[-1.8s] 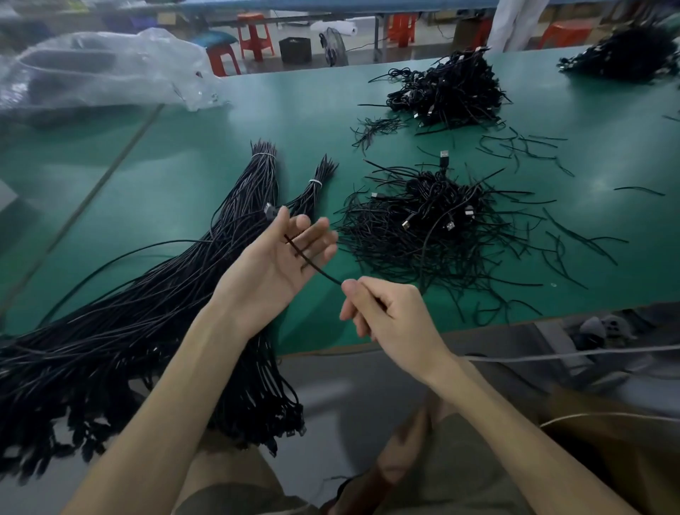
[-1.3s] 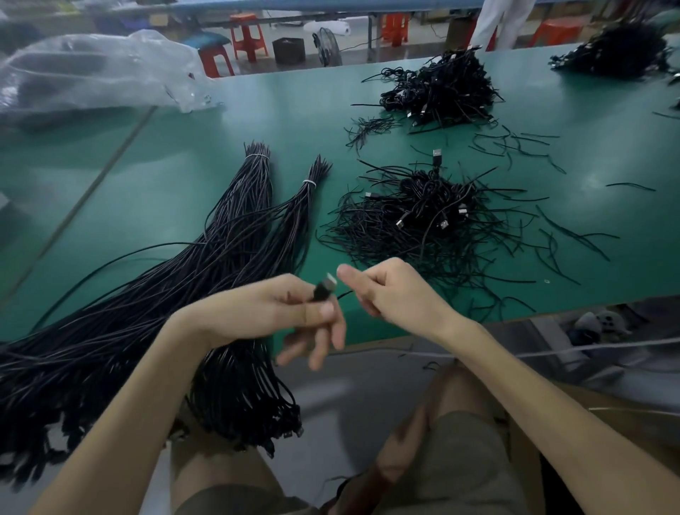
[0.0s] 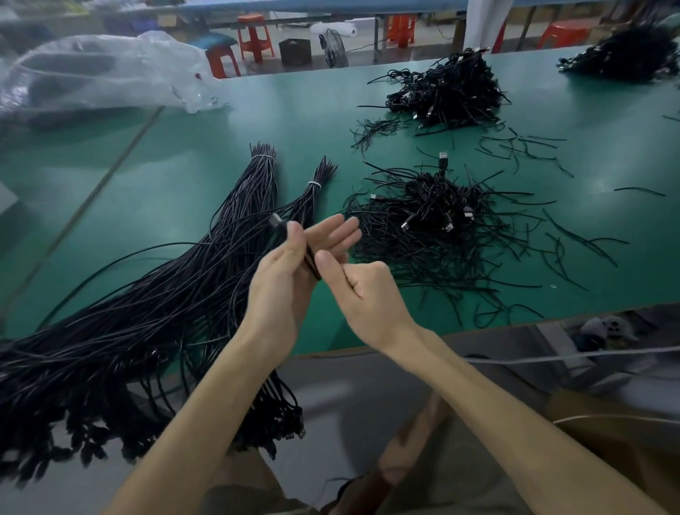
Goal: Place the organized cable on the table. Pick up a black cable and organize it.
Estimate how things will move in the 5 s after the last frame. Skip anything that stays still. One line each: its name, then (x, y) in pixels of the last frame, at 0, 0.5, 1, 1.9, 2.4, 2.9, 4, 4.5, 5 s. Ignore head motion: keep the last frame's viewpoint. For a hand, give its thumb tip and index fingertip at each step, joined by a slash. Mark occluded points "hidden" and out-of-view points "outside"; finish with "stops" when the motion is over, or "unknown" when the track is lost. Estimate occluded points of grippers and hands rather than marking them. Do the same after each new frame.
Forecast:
black USB cable: (308, 258) (320, 291) (321, 264) (302, 263) (319, 256) (309, 283) (315, 251) (318, 252) (321, 255)
left hand: (298, 225)/(339, 227) (275, 224)/(267, 267) (327, 263)/(355, 290) (310, 248)/(333, 268) (315, 268)/(326, 274) (326, 285)/(310, 273) (303, 252)/(311, 283) (307, 254)/(314, 285) (311, 256)/(316, 281)
right hand: (321, 255)/(354, 304) (353, 233)/(383, 278) (339, 215)/(349, 275) (307, 298)/(305, 267) (310, 282)/(321, 257) (350, 287)/(328, 284) (405, 253)/(406, 252) (400, 254)/(405, 243) (336, 259)/(350, 254)

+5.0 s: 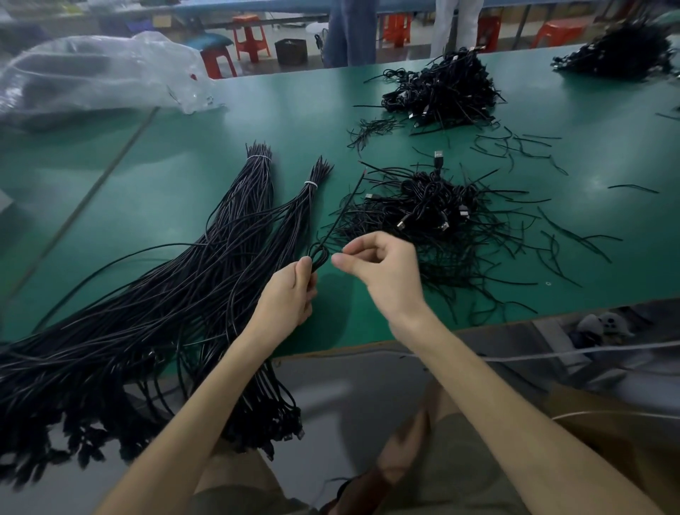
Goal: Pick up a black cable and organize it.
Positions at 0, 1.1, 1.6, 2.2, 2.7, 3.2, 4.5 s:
black USB cable: (318, 255) (340, 281) (336, 280) (332, 273) (335, 286) (331, 265) (354, 213)
left hand: (307, 256)/(312, 282) (331, 276)/(322, 309) (326, 276)/(330, 312) (325, 265)/(321, 305) (327, 278)/(345, 288) (328, 264)/(338, 257) (284, 257)/(268, 257)
right hand: (333, 259)/(346, 254) (317, 300)/(308, 254) (326, 309)/(321, 277) (341, 283)/(342, 283) (356, 272)/(361, 281) (340, 271)/(349, 280) (368, 214)/(372, 224)

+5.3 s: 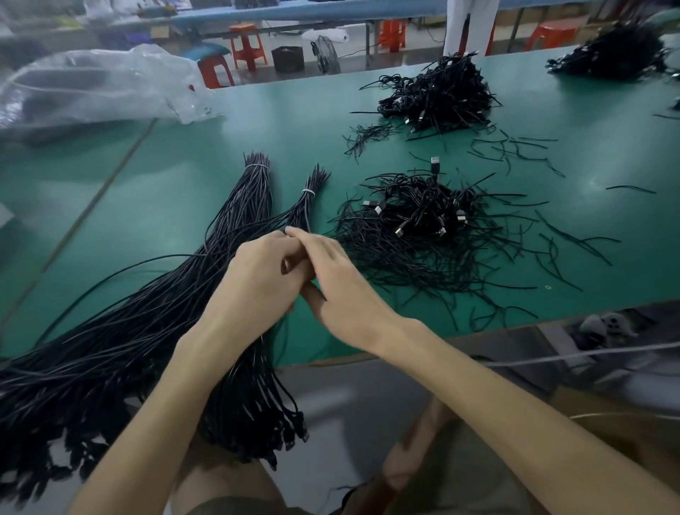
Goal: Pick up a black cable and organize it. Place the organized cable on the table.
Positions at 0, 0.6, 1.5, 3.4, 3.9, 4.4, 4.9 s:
black USB cable: (285, 265) (291, 227) (345, 277) (330, 305) (327, 239) (321, 257) (305, 240)
left hand: (307, 257)/(308, 272) (243, 238)/(276, 229) (334, 242)/(331, 219) unknown
right hand: (306, 287)/(291, 232) (379, 266)/(370, 285) (399, 257)/(383, 269) (415, 258)/(399, 271) (417, 259)/(402, 278) (426, 258)/(409, 276) (372, 278)/(366, 305)

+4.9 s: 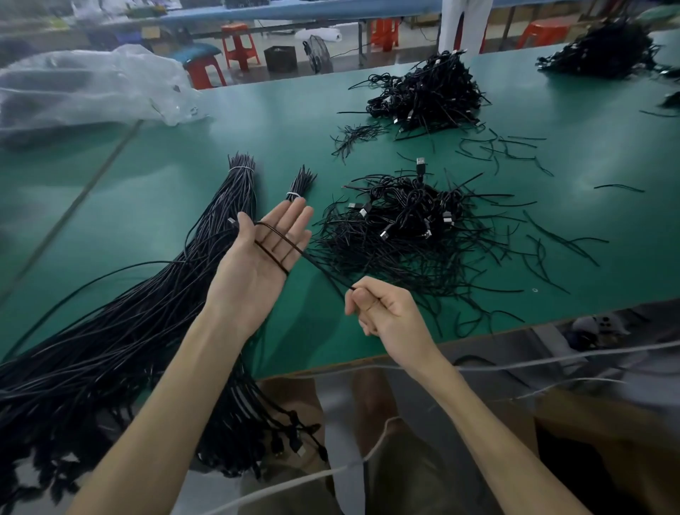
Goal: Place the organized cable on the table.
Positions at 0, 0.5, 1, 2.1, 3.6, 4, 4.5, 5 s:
black USB cable: (285, 246) (299, 285) (296, 277) (314, 279) (314, 328) (295, 305) (309, 291) (317, 293)
left hand: (245, 213)/(294, 209) (271, 222)/(327, 224) (243, 212)/(242, 234) (328, 292)/(343, 262) (319, 357)/(308, 361) (311, 327)/(297, 330) (331, 287)/(350, 281) (317, 255)/(343, 287)
right hand: (355, 285)/(350, 313) (355, 279)/(347, 307) (350, 281)/(342, 306) (349, 274)/(354, 322) (316, 319)/(331, 335) (333, 293)/(357, 330) (338, 290)/(347, 329) (330, 292)/(332, 320)

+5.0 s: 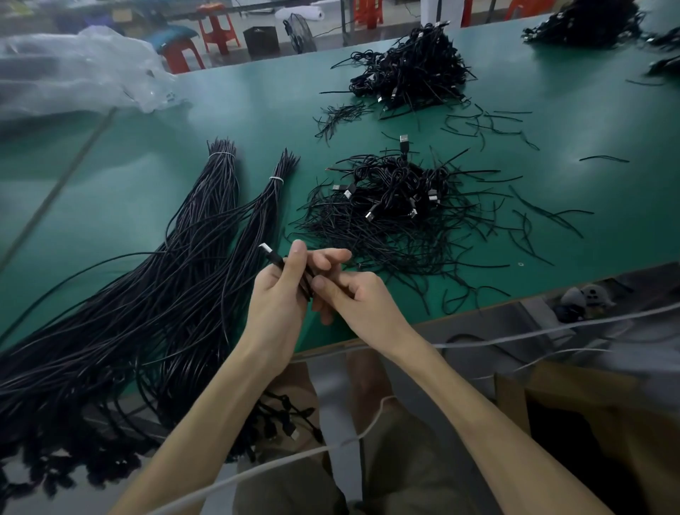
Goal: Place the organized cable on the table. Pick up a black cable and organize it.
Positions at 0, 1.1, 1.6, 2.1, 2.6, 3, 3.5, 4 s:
black USB cable: (302, 278) (307, 271) (307, 267) (313, 273) (305, 287) (305, 297) (318, 288) (287, 227)
left hand: (300, 240)/(328, 271) (325, 271)/(337, 287) (316, 281)/(324, 283) (317, 279)/(295, 271) (326, 299)/(309, 290) (316, 299)/(301, 319) (315, 282)/(296, 308) (276, 231)/(279, 261)
right hand: (315, 277)/(318, 306) (314, 302)/(318, 289) (307, 293)/(308, 273) (312, 289)/(311, 284) (338, 294)/(320, 291) (332, 300)/(312, 297) (321, 291)/(313, 280) (379, 242)/(381, 238)

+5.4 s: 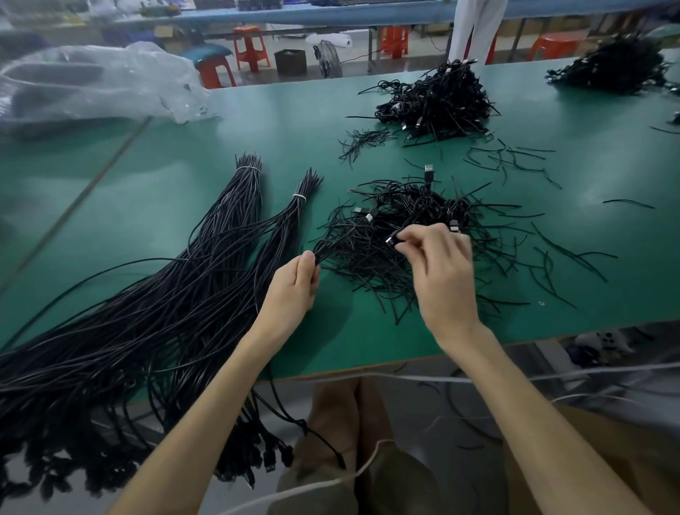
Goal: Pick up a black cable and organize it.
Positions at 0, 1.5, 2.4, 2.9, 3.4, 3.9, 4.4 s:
black USB cable: (321, 253) (311, 252) (318, 260) (310, 263) stops
left hand: (309, 251)/(313, 279) (301, 250)/(302, 283) (305, 252)/(330, 262) (300, 253)/(297, 287) (296, 253)/(295, 282) (298, 253)/(295, 286) (301, 256)/(300, 290)
right hand: (403, 242)/(408, 233) (317, 266)/(330, 262) (310, 268)/(306, 256) (308, 270)/(314, 271) (317, 273)/(317, 277) (319, 270)/(318, 273) (321, 270)/(319, 274)

